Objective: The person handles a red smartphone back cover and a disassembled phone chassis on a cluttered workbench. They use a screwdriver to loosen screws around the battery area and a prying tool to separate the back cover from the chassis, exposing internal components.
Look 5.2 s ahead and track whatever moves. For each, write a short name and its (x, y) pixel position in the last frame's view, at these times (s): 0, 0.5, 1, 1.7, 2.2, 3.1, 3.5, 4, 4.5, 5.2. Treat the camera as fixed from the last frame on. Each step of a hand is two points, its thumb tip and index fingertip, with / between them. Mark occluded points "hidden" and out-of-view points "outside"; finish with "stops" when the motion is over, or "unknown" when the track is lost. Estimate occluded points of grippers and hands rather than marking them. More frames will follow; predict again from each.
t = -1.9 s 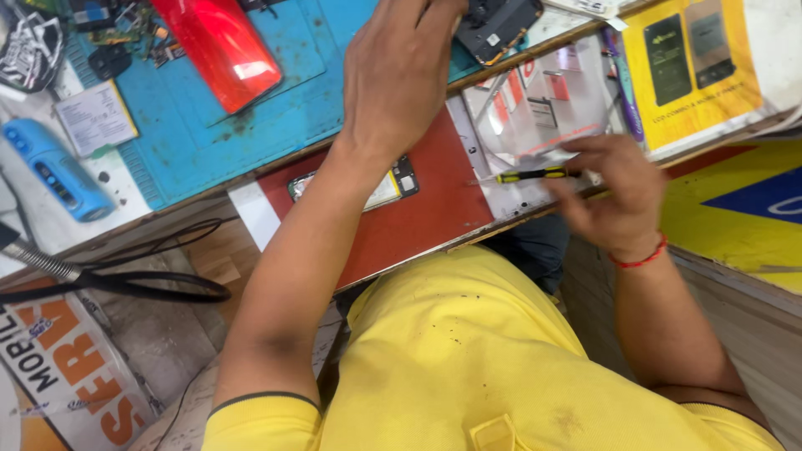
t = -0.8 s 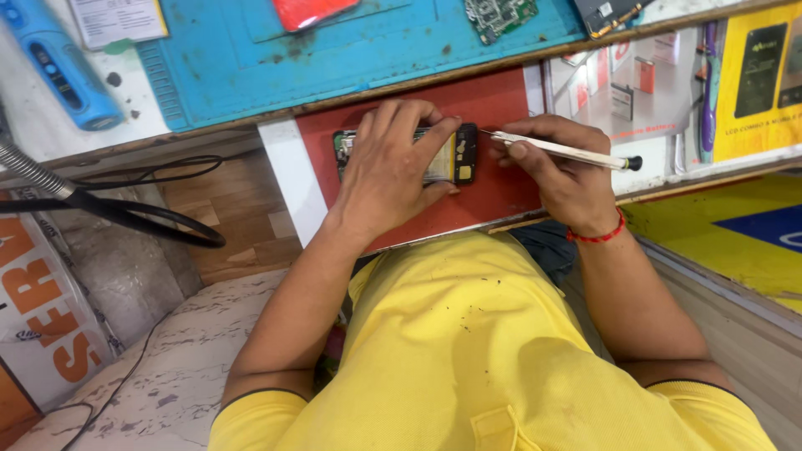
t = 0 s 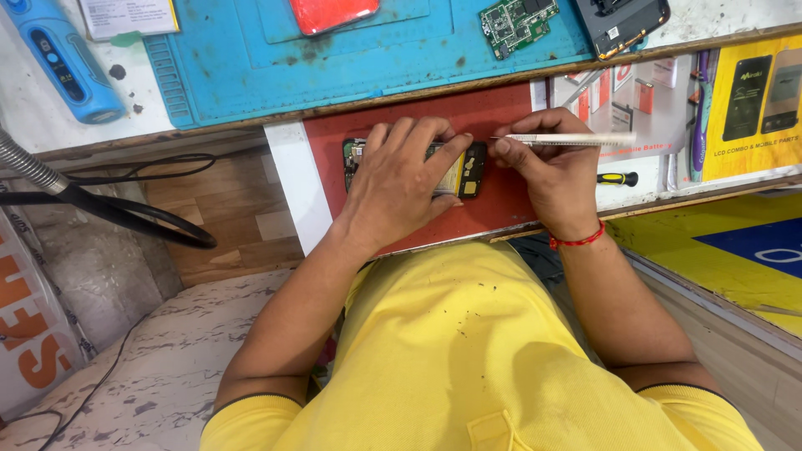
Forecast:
opened smartphone chassis: (415, 168) (414, 170) (417, 173) (417, 166) (415, 167) (405, 165) (403, 164) (404, 167) (405, 164) (434, 150)
white metal tweezers: (561, 139) (555, 142) (551, 119) (553, 110) (684, 133) (637, 112) stops
small black phone speaker module: (474, 170) (474, 170) (474, 170) (472, 176) (547, 208) (540, 189) stops
left hand: (450, 202)/(465, 138) (451, 205)/(461, 139) (452, 210)/(468, 146) (469, 218)/(467, 157) (541, 226)/(551, 196) (423, 208)/(417, 197) (424, 207)/(416, 194) (424, 211)/(415, 197) (425, 209)/(417, 197) (401, 198)/(370, 158)
right hand: (505, 143)/(522, 126) (493, 147)/(510, 134) (494, 148)/(506, 139) (503, 148)/(512, 135) (620, 170)/(638, 172) (479, 155)/(476, 144) (475, 163)/(477, 145) (469, 166)/(474, 145) (451, 166)/(458, 134) (473, 177)/(487, 168)

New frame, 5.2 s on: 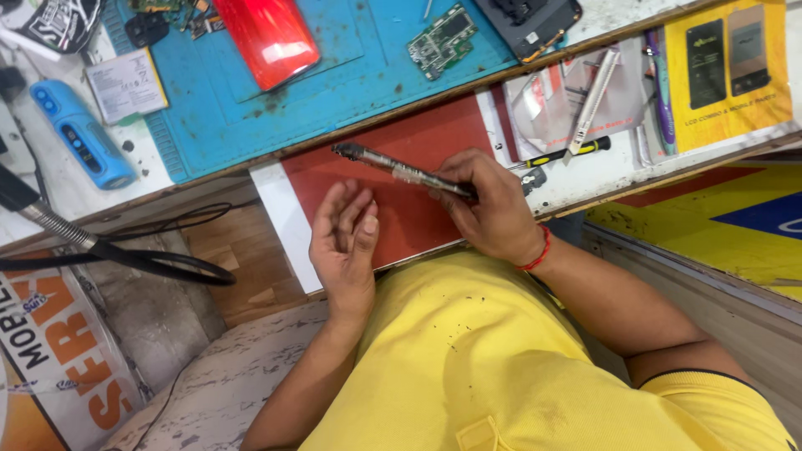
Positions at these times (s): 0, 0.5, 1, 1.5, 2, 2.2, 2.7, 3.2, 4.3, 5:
opened smartphone chassis: (405, 172) (405, 186) (417, 183) (426, 182) (430, 192) (420, 179) (395, 173) (400, 188) (372, 193) (377, 192)
white metal tweezers: (591, 103) (591, 103) (591, 103) (591, 103) (591, 103) (591, 103) (591, 103) (591, 103) (607, 112) (512, 183)
left hand: (372, 223)/(346, 190) (423, 235)/(391, 140) (426, 249)/(421, 145) (434, 251)/(431, 148) (438, 243)/(437, 142) (428, 246)/(423, 142) (306, 163)/(392, 120) (299, 185)/(407, 143) (302, 171)/(387, 142) (340, 200)/(405, 168)
right hand: (441, 193)/(451, 182) (432, 236)/(437, 193) (428, 213)/(421, 209) (429, 217)/(416, 220) (428, 233)/(434, 219) (456, 183)/(470, 182) (451, 223)/(443, 195) (453, 215)/(450, 193) (608, 141)/(626, 138) (483, 193)/(493, 176)

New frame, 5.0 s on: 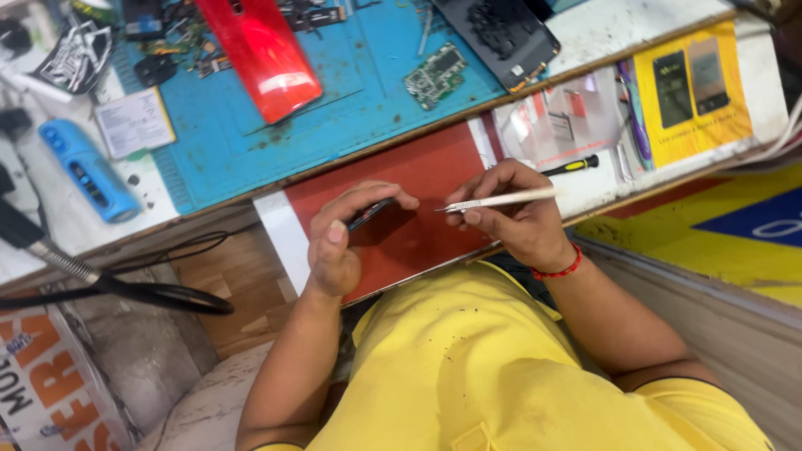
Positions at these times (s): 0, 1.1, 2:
opened smartphone chassis: (373, 215) (396, 216) (384, 228)
white metal tweezers: (499, 200) (573, 165) (460, 226)
left hand: (340, 225)/(398, 193) (350, 205)/(384, 158) (349, 213)/(389, 162)
right hand: (472, 211)/(480, 194) (466, 209)/(481, 190) (435, 200)/(453, 180)

